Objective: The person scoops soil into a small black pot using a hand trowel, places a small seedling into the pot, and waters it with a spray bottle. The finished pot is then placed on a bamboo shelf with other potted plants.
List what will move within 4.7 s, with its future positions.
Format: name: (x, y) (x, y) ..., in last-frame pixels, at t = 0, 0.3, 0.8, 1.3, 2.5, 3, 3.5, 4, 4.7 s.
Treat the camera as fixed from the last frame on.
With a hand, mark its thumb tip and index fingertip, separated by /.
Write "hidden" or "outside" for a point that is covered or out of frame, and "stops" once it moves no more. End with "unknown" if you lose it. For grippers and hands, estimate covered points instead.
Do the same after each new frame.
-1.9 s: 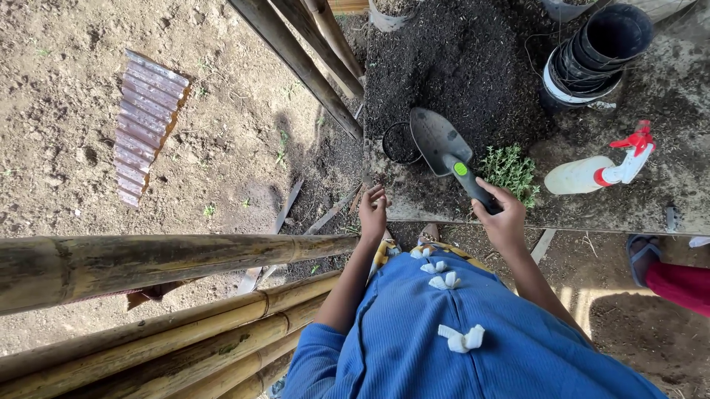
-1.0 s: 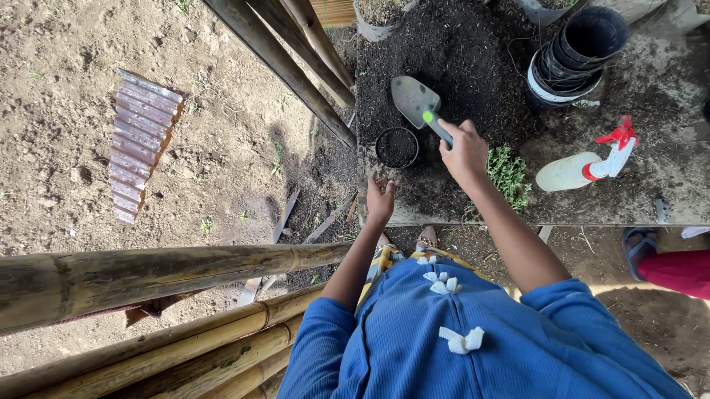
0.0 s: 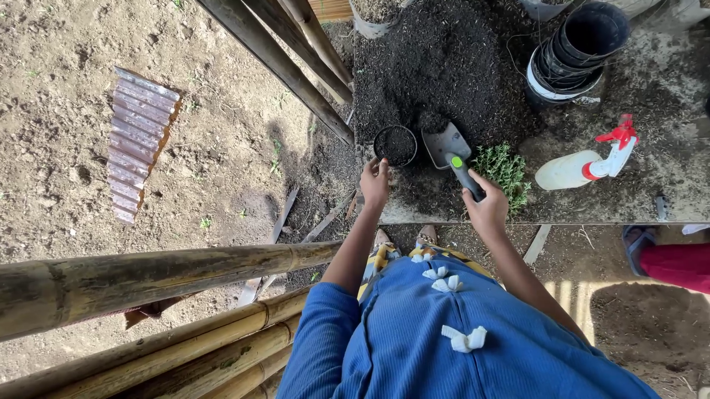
grey hand trowel with black and green handle: (453, 155) (446, 161) (447, 147) (417, 163) (453, 164) (458, 148) (447, 154) (420, 156) (415, 157)
left hand: (384, 160)/(376, 159) (381, 155)/(374, 157) (380, 178)/(369, 167) (381, 187)/(372, 174) (379, 188)/(371, 176) (373, 187)/(365, 176) stops
right hand: (464, 191)/(467, 172) (469, 204)/(468, 185) (473, 192)/(465, 177) (453, 199)/(447, 180) (468, 199)/(470, 181) (478, 191)/(479, 170) (473, 204)/(472, 181) (452, 199)/(451, 177) (449, 198)/(444, 176)

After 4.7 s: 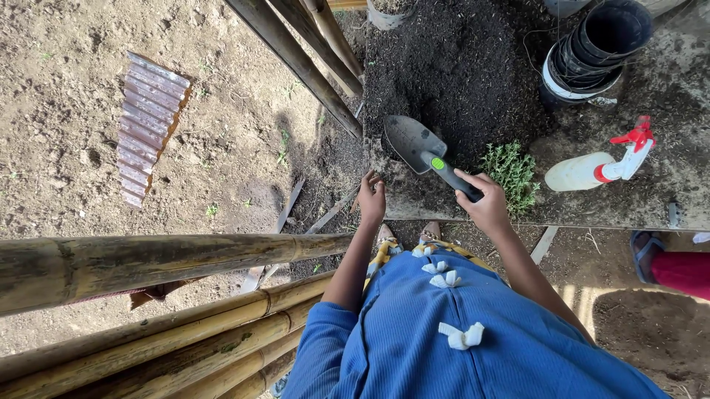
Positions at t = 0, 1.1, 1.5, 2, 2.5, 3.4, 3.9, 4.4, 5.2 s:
grey hand trowel with black and green handle: (425, 152) (437, 153) (450, 165) (463, 152) (474, 97) (456, 134) (481, 111) (470, 136) (454, 149)
left hand: (379, 181)/(373, 169) (383, 185)/(376, 173) (385, 185)/(377, 173) (384, 186)/(378, 174) (382, 190)/(376, 178) (385, 187)/(379, 175) (386, 190)/(379, 178) stops
right hand: (457, 195)/(452, 173) (467, 195)/(464, 174) (476, 211)/(475, 190) (478, 201)/(481, 181) (483, 142)/(490, 122) (471, 165)/(475, 148) (497, 158)/(496, 138) (482, 179)/(486, 162) (479, 200)/(481, 180)

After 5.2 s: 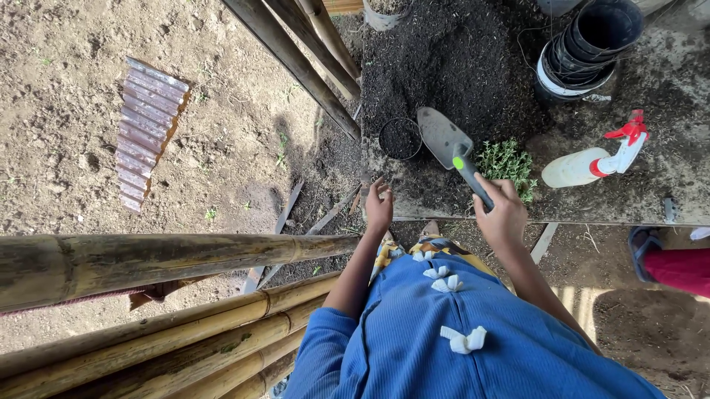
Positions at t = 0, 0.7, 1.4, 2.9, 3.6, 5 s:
grey hand trowel with black and green handle: (450, 149) (427, 157) (430, 153) (454, 134) stops
left hand: (388, 191)/(382, 178) (382, 194)/(375, 182) (385, 190)/(378, 178) (379, 201)/(372, 189) stops
right hand: (475, 197)/(477, 178) (453, 198)/(454, 179) (456, 200)/(457, 180) (494, 171)/(494, 171) (496, 188)/(501, 181) (518, 181)/(517, 178)

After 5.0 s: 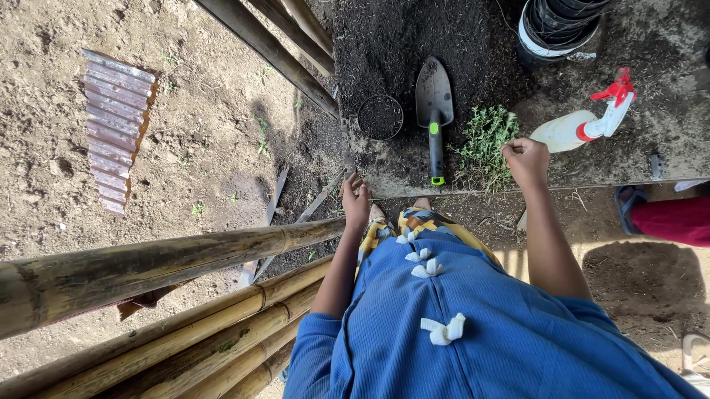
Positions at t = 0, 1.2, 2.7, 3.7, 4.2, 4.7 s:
small green seedling: hidden (396, 75) (378, 107) (377, 108) (380, 110) (378, 114)
left hand: (363, 185)/(355, 173) (343, 151)/(332, 134) (377, 113)/(371, 114) (375, 115)/(367, 122) (377, 119)/(371, 125) (376, 125)/(370, 127)
right hand: (503, 151)/(502, 147) (386, 105)/(390, 104) (381, 112)/(386, 112) (383, 110)/(392, 117) (383, 115)/(388, 113) (382, 117)/(384, 113)

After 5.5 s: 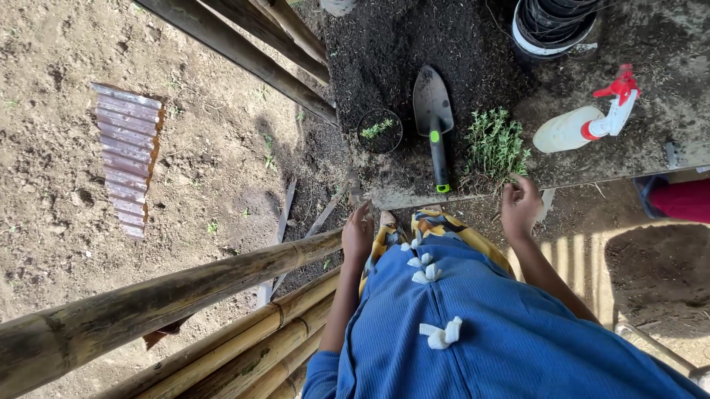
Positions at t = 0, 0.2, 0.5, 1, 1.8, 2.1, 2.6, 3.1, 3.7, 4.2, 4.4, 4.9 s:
right hand: (507, 185)/(509, 175) (516, 183)/(519, 181) (500, 172)/(505, 173) (526, 170)/(527, 167) (520, 151)/(526, 137) (520, 159)/(522, 150) (523, 160)/(510, 150) (511, 174)/(517, 175) (470, 162)/(504, 144) (508, 155)/(525, 132) (506, 156)/(513, 141) (469, 168)/(473, 169)

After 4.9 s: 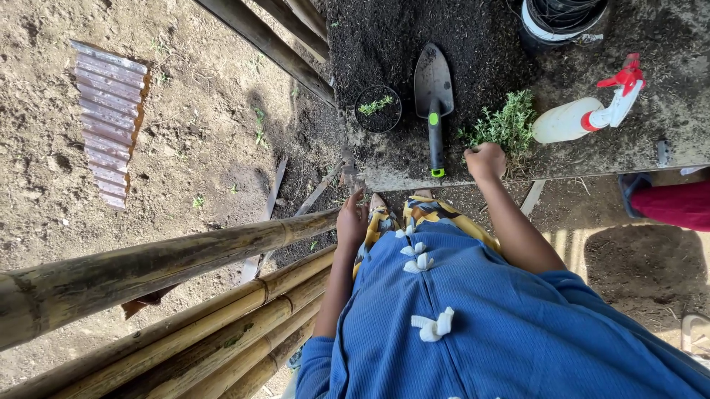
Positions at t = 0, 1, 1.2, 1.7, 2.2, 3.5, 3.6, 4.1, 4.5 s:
left hand: (367, 205)/(363, 190) (367, 157)/(364, 140) (363, 153)/(355, 132) (370, 146)/(361, 104) (371, 145)/(366, 108) (378, 144)/(374, 96) (377, 145)/(373, 100) (377, 144)/(369, 113) (370, 143)/(373, 102)
right hand: (467, 154)/(471, 155) (390, 104)/(390, 100) (388, 106)/(388, 101) (382, 112)/(381, 106) (381, 112)/(384, 109) (384, 120)/(383, 102) (386, 120)/(386, 103) (393, 131)/(387, 109) (388, 142)/(368, 122)

